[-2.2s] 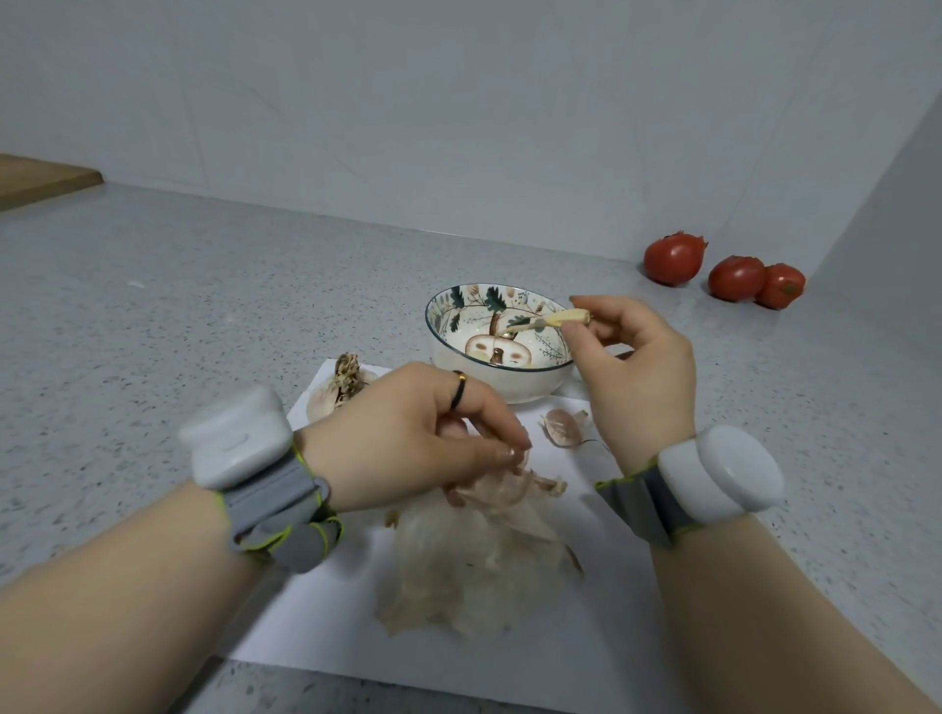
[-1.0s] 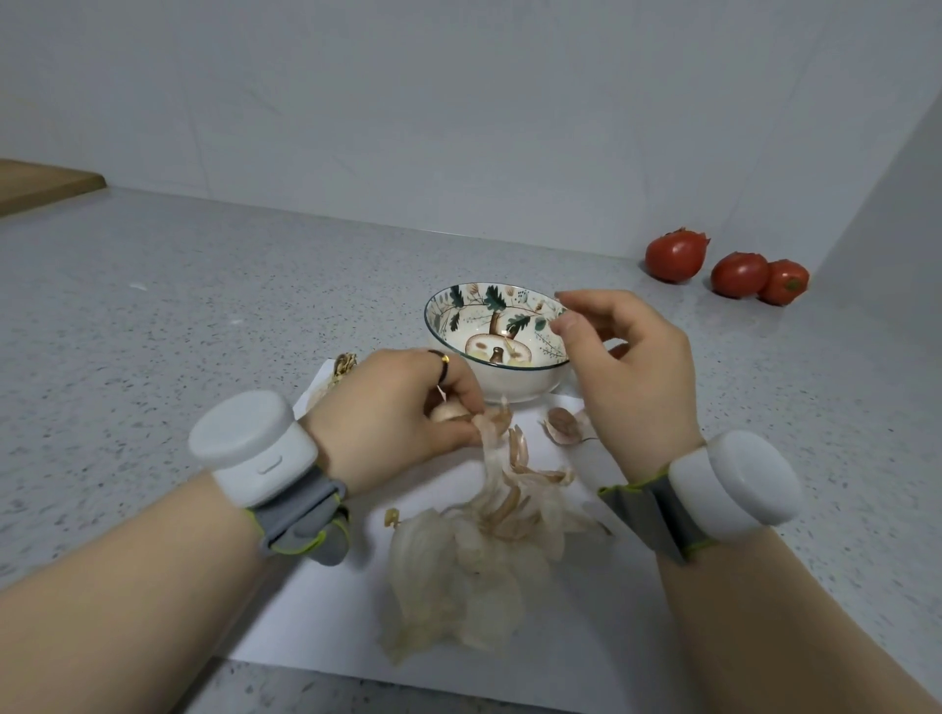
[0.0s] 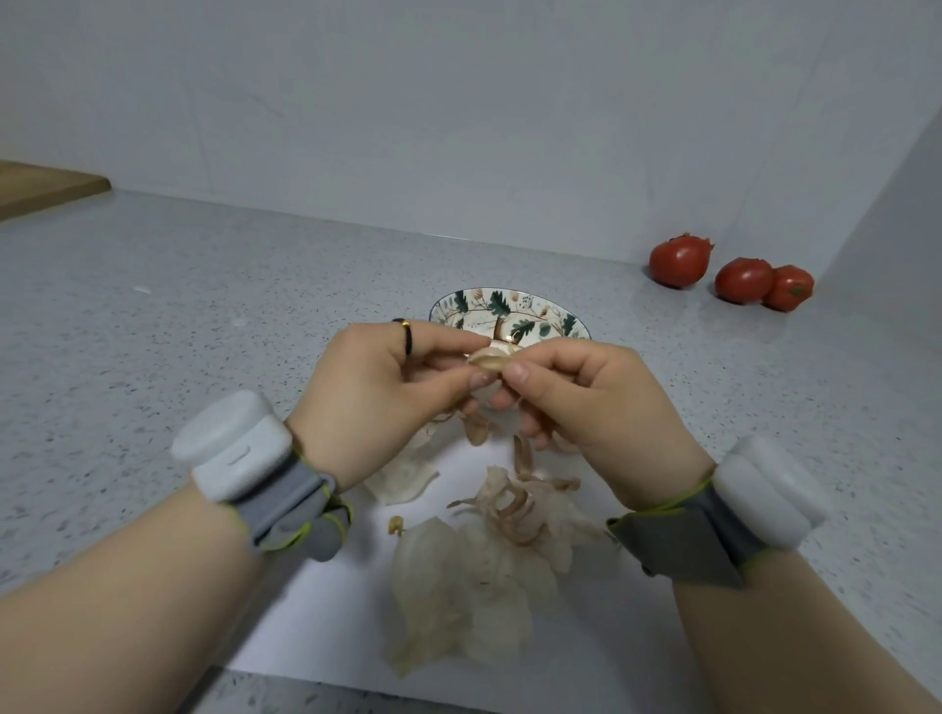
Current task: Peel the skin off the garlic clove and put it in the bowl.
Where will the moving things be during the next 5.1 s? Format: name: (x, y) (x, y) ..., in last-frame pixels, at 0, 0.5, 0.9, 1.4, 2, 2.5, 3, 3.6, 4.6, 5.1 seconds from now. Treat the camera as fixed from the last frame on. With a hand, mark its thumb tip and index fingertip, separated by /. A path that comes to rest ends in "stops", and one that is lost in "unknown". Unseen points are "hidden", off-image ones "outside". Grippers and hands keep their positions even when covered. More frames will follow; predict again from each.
small garlic clove: (490, 359) (490, 361) (489, 365) (479, 379) (494, 389) (495, 382) (503, 373) (464, 338) (492, 353) (492, 350)
left hand: (492, 375)/(500, 348) (506, 383)/(507, 360) (506, 394)/(511, 355) (491, 385)/(506, 371) (494, 378)/(513, 373) (492, 359)/(517, 359) (538, 373)/(515, 377) (460, 310)/(493, 359) (481, 326)/(502, 349) (501, 364)/(508, 342)
right hand: (496, 367)/(493, 384) (493, 369)/(488, 372) (506, 373)/(503, 388) (484, 384)/(474, 381) (496, 382)/(501, 404) (498, 380)/(511, 406) (497, 380)/(509, 409) (514, 381)/(518, 403) (495, 350)/(485, 334) (491, 345)/(482, 330)

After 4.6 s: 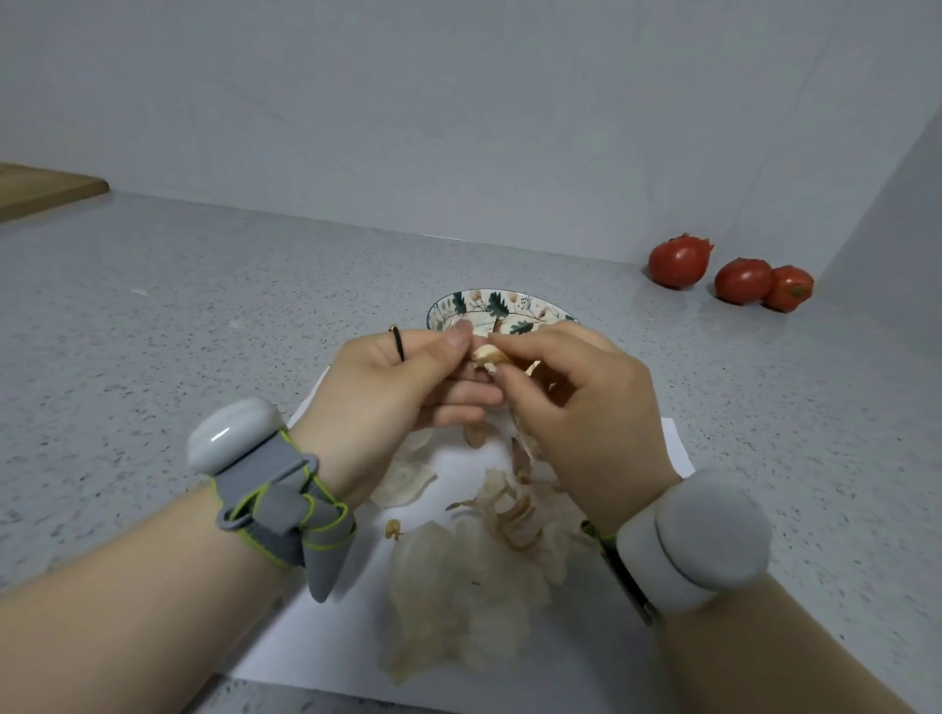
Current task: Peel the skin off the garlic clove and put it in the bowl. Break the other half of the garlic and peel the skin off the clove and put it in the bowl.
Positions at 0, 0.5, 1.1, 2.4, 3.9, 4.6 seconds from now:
garlic bulb with dry stem: hidden hidden hidden hidden (431, 373) (492, 378)
left hand: (478, 328)/(499, 351) (498, 366)/(504, 344) (486, 345)/(476, 348) (479, 355)/(513, 301) (420, 325)/(424, 297) (500, 393)/(481, 407)
right hand: (492, 352)/(482, 335) (488, 347)/(479, 332) (529, 331)/(533, 325) (480, 417)/(471, 447) (519, 365)/(502, 384) (476, 374)/(487, 388)

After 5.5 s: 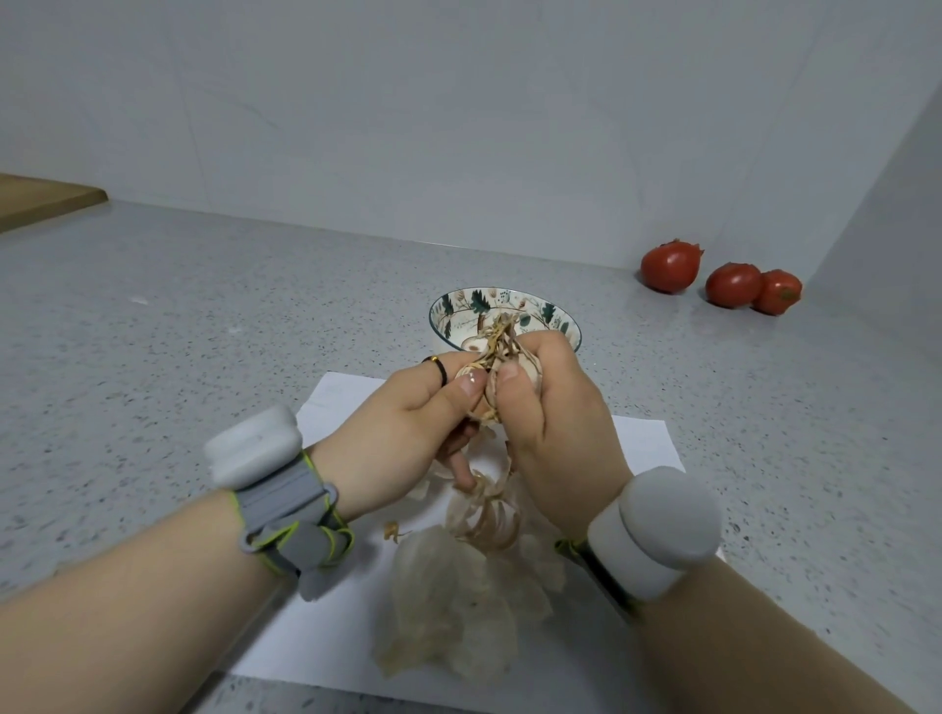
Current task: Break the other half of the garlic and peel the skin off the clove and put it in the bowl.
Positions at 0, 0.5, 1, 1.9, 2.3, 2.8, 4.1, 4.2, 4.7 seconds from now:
garlic bulb with dry stem: (502, 378) (500, 374) (484, 374) (485, 376) (463, 362) (414, 344) (371, 422) stops
half garlic bulb: hidden hidden hidden hidden (521, 376) (513, 368) (489, 381) (484, 380) (474, 384)
left hand: (487, 365)/(516, 394) (490, 348)/(520, 379) (463, 333)/(464, 386) (465, 330)/(469, 384) (434, 313)/(467, 365) (406, 299)/(432, 360) (372, 323)/(406, 291) (411, 297)/(423, 272) (510, 413)/(506, 390)
right hand: (502, 360)/(492, 343) (504, 358)/(495, 355) (474, 358)/(481, 375) (506, 351)/(493, 380) (515, 335)/(510, 361) (523, 331)/(491, 348) (478, 369)/(492, 392) (474, 371)/(491, 399) (495, 341)/(507, 375)

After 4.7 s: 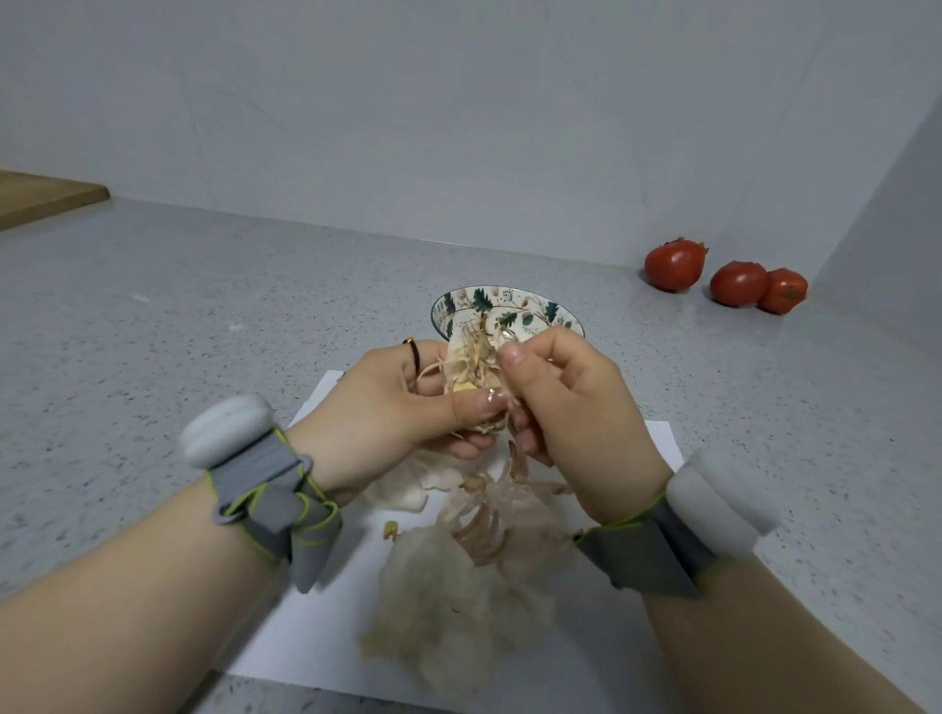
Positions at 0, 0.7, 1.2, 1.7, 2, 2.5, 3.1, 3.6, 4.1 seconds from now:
half garlic bulb: (475, 384) (474, 385) (422, 357) (459, 454) hidden hidden hidden (406, 366) (400, 366)
pinkish garlic clove: hidden (524, 370) (531, 367) (515, 378) (509, 375) (481, 379) (513, 370) (493, 361) (480, 360)
left hand: (511, 413)/(508, 390) (484, 389)/(510, 399) (464, 390)/(454, 408) (494, 483)/(489, 470) (503, 460)/(510, 406) (511, 419)/(494, 409) (435, 384)/(455, 388) (494, 358)/(492, 362) (489, 354)/(496, 340)
right hand: (497, 340)/(509, 375) (513, 343)/(517, 372) (527, 335)/(529, 351) (517, 347)/(516, 356) (515, 346)/(514, 357) (475, 367)/(477, 372) (516, 346)/(524, 354) (496, 364)/(499, 356) (478, 378)/(457, 361)

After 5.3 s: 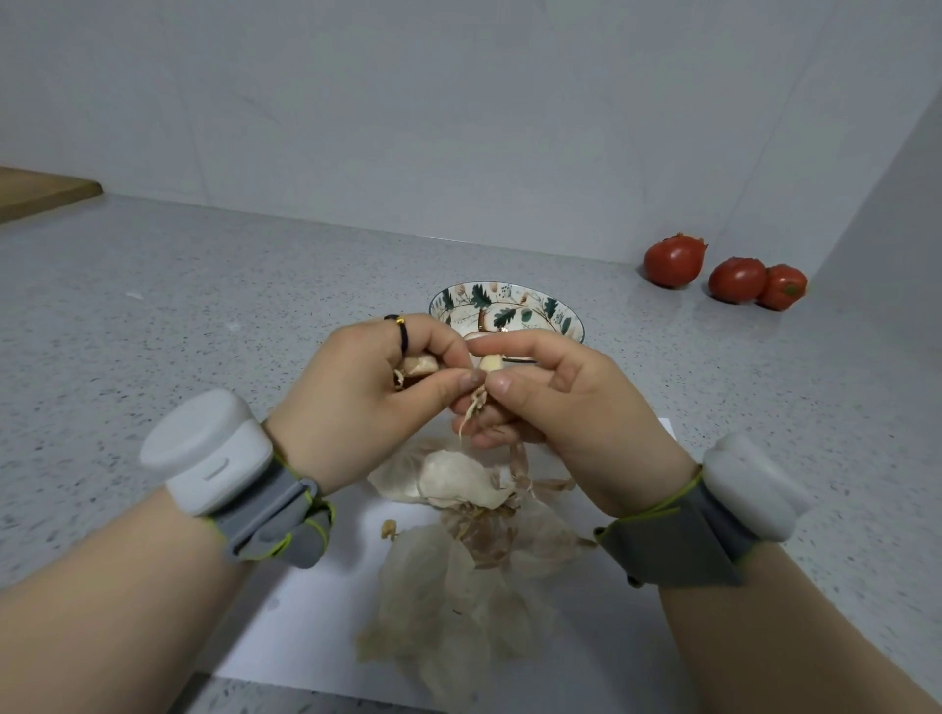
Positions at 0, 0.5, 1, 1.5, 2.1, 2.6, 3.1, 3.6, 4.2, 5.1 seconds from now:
half garlic bulb: (417, 367) (433, 413) (405, 368) (399, 364) (404, 367) (402, 369) (409, 377) (415, 380) (430, 391) (407, 375)
pinkish garlic clove: (490, 367) (521, 346) (492, 364) (486, 364) (485, 379) (484, 383) (483, 391) (483, 385) (508, 359) (482, 361)
left hand: (489, 380)/(480, 383) (525, 441)/(500, 439) (504, 377)/(512, 360) (498, 375)/(489, 369) (500, 392)/(481, 385) (491, 393)/(475, 386) (505, 410)/(481, 409) (500, 393)/(505, 363) (514, 410)/(508, 389) (487, 367)/(499, 369)
right hand: (473, 375)/(458, 355) (516, 336)/(500, 305) (484, 363)/(478, 359) (486, 371)/(484, 371) (484, 383)/(476, 387) (483, 389)/(475, 393) (481, 395)/(476, 400) (475, 386)/(459, 384) (506, 345)/(496, 343) (470, 369)/(473, 360)

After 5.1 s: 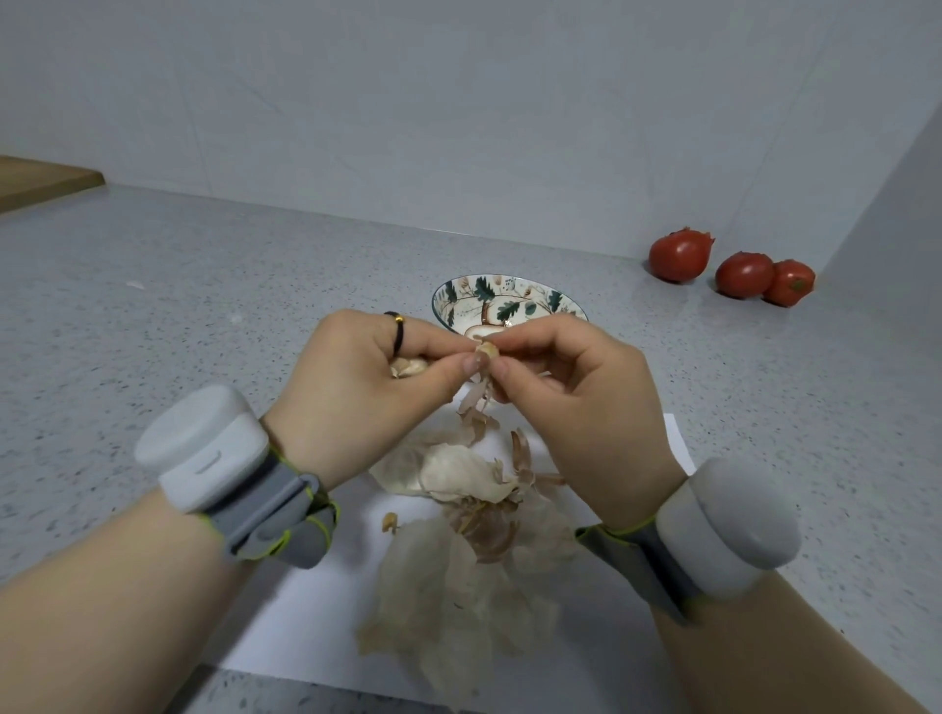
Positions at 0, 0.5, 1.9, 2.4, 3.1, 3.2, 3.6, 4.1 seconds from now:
half garlic bulb: (409, 367) (405, 368) (409, 365) (417, 380) (403, 358) (397, 352) (390, 345) (405, 365)
pinkish garlic clove: (486, 353) (485, 358) (481, 360) (482, 378) (481, 359) (474, 346) (471, 329) (469, 353)
left hand: (490, 360)/(503, 361) (482, 358)/(498, 369) (505, 385)/(496, 376) (514, 410)/(491, 407) (510, 377)/(498, 370) (519, 384)/(500, 355) (494, 356)/(498, 335) (495, 365)/(504, 375)
right hand: (473, 361)/(477, 351) (474, 362)/(469, 354) (476, 364)/(467, 346) (482, 376)/(463, 349) (497, 357)/(491, 327) (504, 354)/(493, 325) (482, 347)/(457, 372) (475, 380)/(455, 388)

